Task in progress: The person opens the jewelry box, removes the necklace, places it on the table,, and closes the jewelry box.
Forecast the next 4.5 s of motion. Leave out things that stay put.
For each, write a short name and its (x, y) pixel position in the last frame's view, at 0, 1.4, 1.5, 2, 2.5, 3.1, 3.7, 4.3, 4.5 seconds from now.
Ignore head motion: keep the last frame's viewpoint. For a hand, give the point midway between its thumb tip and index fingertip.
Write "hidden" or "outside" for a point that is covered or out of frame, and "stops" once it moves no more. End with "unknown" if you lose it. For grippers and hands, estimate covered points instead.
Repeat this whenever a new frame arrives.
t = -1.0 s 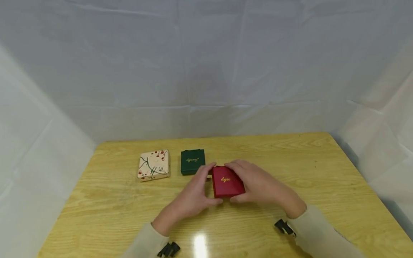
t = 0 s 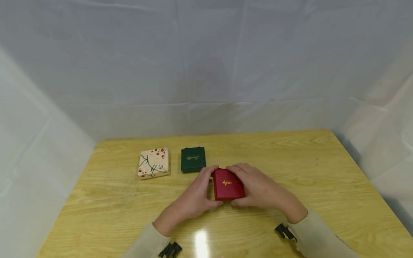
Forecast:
red jewelry box lid: (229, 183) (228, 183) (228, 183) (228, 183) (229, 183) (228, 182) (234, 180) (248, 178) (256, 177)
red jewelry box base: (228, 199) (227, 199) (227, 199) (227, 198) (227, 198) (226, 198) (219, 188) (223, 187) (224, 188)
right hand: (223, 183) (223, 184) (223, 184) (223, 184) (223, 184) (223, 182) (228, 180) (242, 178) (248, 177)

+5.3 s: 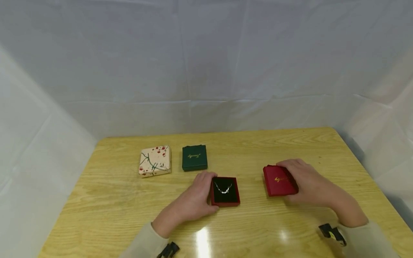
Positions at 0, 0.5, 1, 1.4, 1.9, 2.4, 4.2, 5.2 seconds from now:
red jewelry box lid: (279, 180) (289, 183) (294, 188) stops
right hand: (273, 179) (282, 182) (288, 187) (288, 189) (279, 184) (248, 181) (230, 185) (226, 184)

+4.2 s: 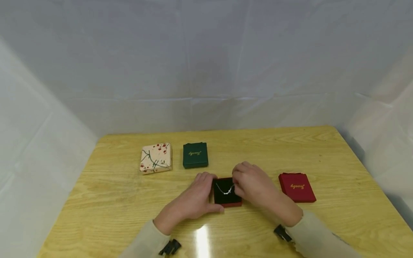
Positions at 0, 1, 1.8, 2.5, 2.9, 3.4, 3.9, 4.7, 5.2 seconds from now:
black foam insert: (226, 191) (227, 191) (228, 184) stops
silver necklace: (226, 192) (227, 195) (228, 187) (228, 185) (227, 186) (227, 185) (226, 184) (225, 182) (224, 176)
left hand: (216, 191) (216, 192) (215, 186) (213, 179) stops
right hand: (230, 182) (226, 181) (229, 172) (229, 170) (229, 171) (228, 170) (223, 183) (223, 184) (222, 177)

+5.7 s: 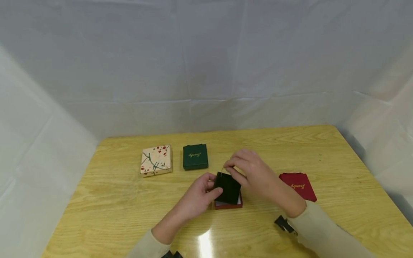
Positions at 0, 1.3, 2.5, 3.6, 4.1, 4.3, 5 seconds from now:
silver necklace: (223, 169) (222, 163) (232, 161) (238, 160) (238, 159) (239, 159) (245, 159)
left hand: (216, 183) (217, 185) (213, 183) (212, 181) (212, 181) (211, 178) (210, 177)
right hand: (220, 169) (215, 162) (229, 156) (236, 153) (237, 152) (237, 152) (241, 148)

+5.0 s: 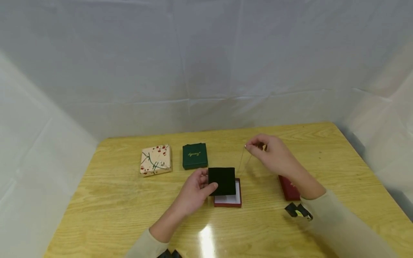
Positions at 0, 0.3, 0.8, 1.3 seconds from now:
silver necklace: (245, 158) (247, 155) (253, 152) hidden
right hand: (240, 146) (244, 143) (255, 135) unknown

